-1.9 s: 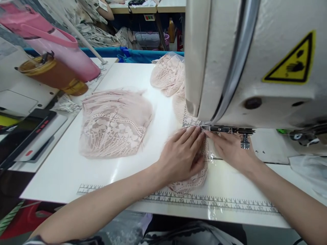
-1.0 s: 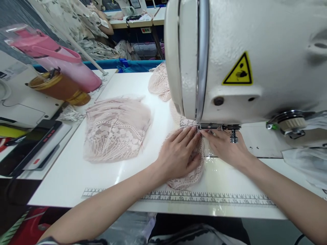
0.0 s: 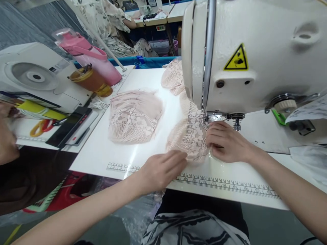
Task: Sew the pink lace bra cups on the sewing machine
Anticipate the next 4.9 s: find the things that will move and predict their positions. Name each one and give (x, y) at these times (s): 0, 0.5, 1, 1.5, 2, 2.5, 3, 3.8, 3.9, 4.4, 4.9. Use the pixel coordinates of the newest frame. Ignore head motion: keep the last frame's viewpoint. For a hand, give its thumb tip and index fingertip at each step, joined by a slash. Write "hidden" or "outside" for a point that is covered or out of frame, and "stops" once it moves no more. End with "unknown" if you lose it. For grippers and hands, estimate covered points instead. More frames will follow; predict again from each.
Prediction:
pink lace bra cup: (190, 138) (193, 135) (189, 132) (191, 133) (189, 133) (190, 132) (192, 130) (190, 127) (188, 127) (185, 125) (185, 123)
left hand: (182, 165)/(185, 163) (199, 141)/(199, 145) (196, 140)/(197, 145) (197, 141)/(196, 146) (196, 147)/(200, 140) (200, 147)/(200, 140) (199, 144)/(202, 138) (201, 142)/(203, 139) (200, 143)/(202, 139) (192, 138)/(195, 134) (191, 134)/(197, 131)
right hand: (216, 146)/(211, 148) (215, 146)/(210, 145) (208, 144)/(205, 147) (209, 145)/(205, 147) (210, 143)/(203, 145) (210, 141)/(203, 144) (211, 138)/(206, 139) (211, 137)/(206, 136) (211, 139)/(204, 137) (208, 139)/(199, 140) (209, 136)/(201, 137)

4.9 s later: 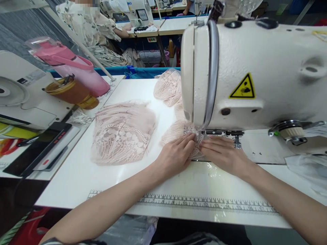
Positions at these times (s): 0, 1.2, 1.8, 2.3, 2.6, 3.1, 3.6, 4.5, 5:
left hand: (188, 150)/(194, 146) (198, 153)/(204, 142) (195, 150)/(197, 145) (201, 154)/(202, 144) (192, 152)/(200, 143) (191, 151)/(199, 141) (194, 153)/(200, 141) (198, 153)/(203, 139) (195, 154)/(203, 142)
right hand: (208, 150)/(199, 152) (212, 143)/(207, 144) (209, 146)/(201, 148) (205, 148)/(203, 151) (204, 149)/(200, 151) (205, 149)/(200, 151) (206, 148)/(200, 152) (212, 141)/(204, 142) unknown

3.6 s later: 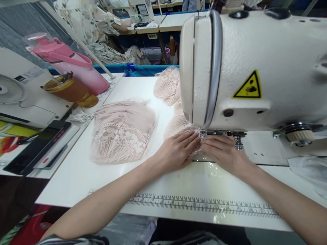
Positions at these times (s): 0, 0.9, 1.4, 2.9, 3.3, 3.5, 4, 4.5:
right hand: (207, 148)/(200, 152) (213, 141)/(205, 142) unknown

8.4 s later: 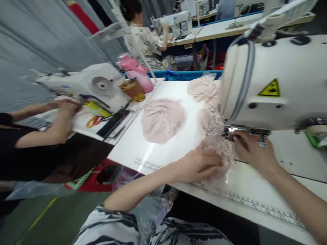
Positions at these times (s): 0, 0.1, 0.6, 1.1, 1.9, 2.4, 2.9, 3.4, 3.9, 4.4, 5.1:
pink lace bra cup: (215, 161) (218, 165) (212, 162) (210, 153) (209, 150) (209, 150) (211, 148) (211, 140) (211, 140) (209, 140) (208, 139)
left hand: (220, 167)/(224, 168) (229, 169)/(231, 163) (225, 154)/(229, 142) (224, 145)/(229, 137) (222, 144)/(227, 136) (222, 143)/(228, 135) (222, 148)/(225, 140) (198, 149)/(203, 149) (212, 138)/(213, 146) (216, 145)/(227, 139) (214, 145)/(227, 138)
right hand: (238, 138)/(234, 135) (239, 138)/(233, 135) (244, 144)/(230, 146) (239, 141)/(228, 138) (238, 140)/(226, 134) (237, 141)/(226, 134) (239, 143)/(228, 142) (234, 149)/(226, 148) (233, 148)/(225, 145) unknown

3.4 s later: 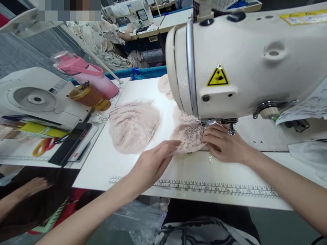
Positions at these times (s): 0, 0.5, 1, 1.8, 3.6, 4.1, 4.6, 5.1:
pink lace bra cup: (188, 138) (189, 137) (188, 138) (187, 137) (189, 135) (186, 133) stops
left hand: (173, 154)/(179, 152) (188, 137)/(191, 144) (195, 142)/(205, 134) (193, 143)/(204, 133) (200, 141)/(202, 129) (197, 140)/(200, 137) (194, 139)/(199, 132) (194, 140)/(200, 131)

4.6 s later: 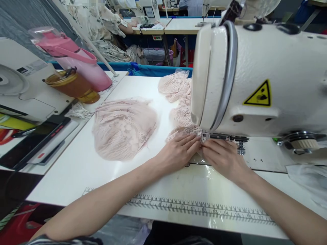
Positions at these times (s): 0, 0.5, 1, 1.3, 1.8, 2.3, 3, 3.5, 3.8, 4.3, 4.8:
left hand: (194, 150)/(200, 143) (194, 152)/(200, 142) (197, 153)/(200, 142) (198, 154)/(201, 142) (199, 153)/(202, 140) (197, 151)/(199, 147) (195, 152)/(193, 156) (197, 156)/(198, 153) (195, 162)/(204, 143) (188, 155)/(201, 140) (194, 158)/(201, 140)

